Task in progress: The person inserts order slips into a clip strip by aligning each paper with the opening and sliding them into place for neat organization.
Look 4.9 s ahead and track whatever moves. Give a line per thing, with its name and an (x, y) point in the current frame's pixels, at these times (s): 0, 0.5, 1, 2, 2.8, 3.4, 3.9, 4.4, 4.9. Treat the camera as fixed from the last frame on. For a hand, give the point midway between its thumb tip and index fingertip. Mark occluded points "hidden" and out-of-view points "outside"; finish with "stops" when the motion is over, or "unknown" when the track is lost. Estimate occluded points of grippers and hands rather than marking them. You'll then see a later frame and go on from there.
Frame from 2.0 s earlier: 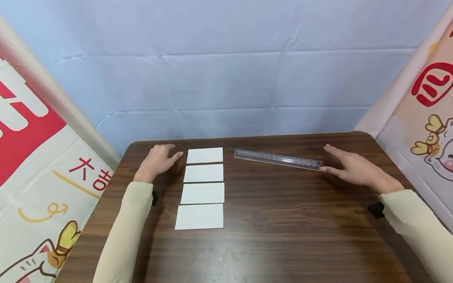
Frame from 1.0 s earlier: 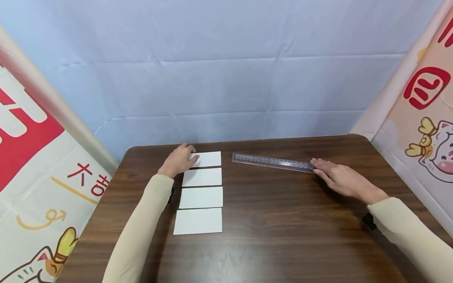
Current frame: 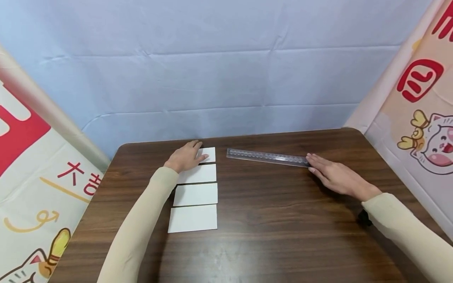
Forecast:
white paper order slip: (201, 155) (201, 155) (201, 155) (201, 155) (207, 157) (206, 157) (205, 155) (208, 151) (206, 144)

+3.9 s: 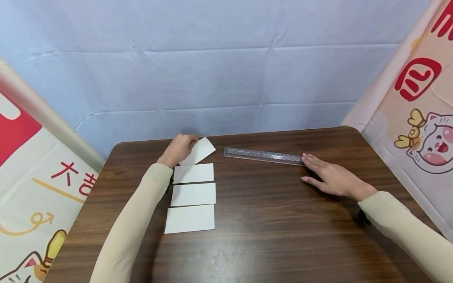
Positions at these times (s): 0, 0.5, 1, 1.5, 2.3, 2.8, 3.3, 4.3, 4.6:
white paper order slip: (197, 152) (198, 147) (198, 140) (201, 139) (208, 150) (211, 158) (213, 162) stops
left hand: (203, 143) (202, 136) (197, 129) (197, 130) (205, 141) (208, 149) (209, 152) (211, 156) (211, 156)

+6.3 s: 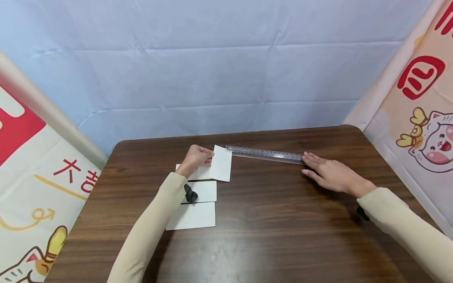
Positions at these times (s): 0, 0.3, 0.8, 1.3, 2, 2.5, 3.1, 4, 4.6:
white paper order slip: (221, 163) (223, 163) (225, 164) (227, 165) (230, 165) (233, 164) (235, 165) (240, 165) (242, 165)
left hand: (219, 154) (221, 155) (223, 155) (225, 155) (228, 155) (231, 155) (233, 156) (237, 157) (240, 157)

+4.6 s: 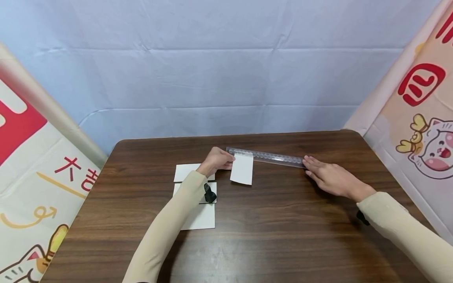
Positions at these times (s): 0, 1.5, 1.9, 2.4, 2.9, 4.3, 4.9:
white paper order slip: (242, 167) (249, 169) (250, 169) (253, 170) (255, 170) (263, 171) (265, 171)
left hand: (240, 159) (246, 160) (248, 161) (251, 160) (252, 160) (259, 162) (262, 162)

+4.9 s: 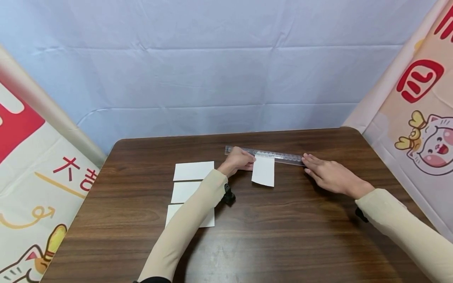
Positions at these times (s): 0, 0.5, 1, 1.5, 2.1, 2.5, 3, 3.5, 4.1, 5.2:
white paper order slip: (264, 169) (266, 170) (269, 170) (273, 171) (274, 171) (275, 171) (277, 171) (281, 172) (285, 173) (294, 174)
left hand: (260, 160) (263, 161) (265, 161) (268, 161) (270, 162) (271, 162) (273, 162) (276, 162) (281, 163) (288, 164)

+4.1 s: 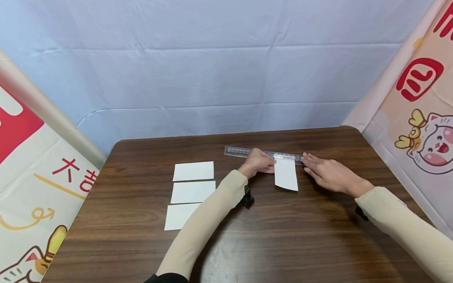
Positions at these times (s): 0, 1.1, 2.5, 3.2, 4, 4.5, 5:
white paper order slip: (285, 173) (294, 173) (300, 174) stops
left hand: (281, 163) (288, 163) (294, 164) (296, 164) (292, 163) (276, 157) (258, 155)

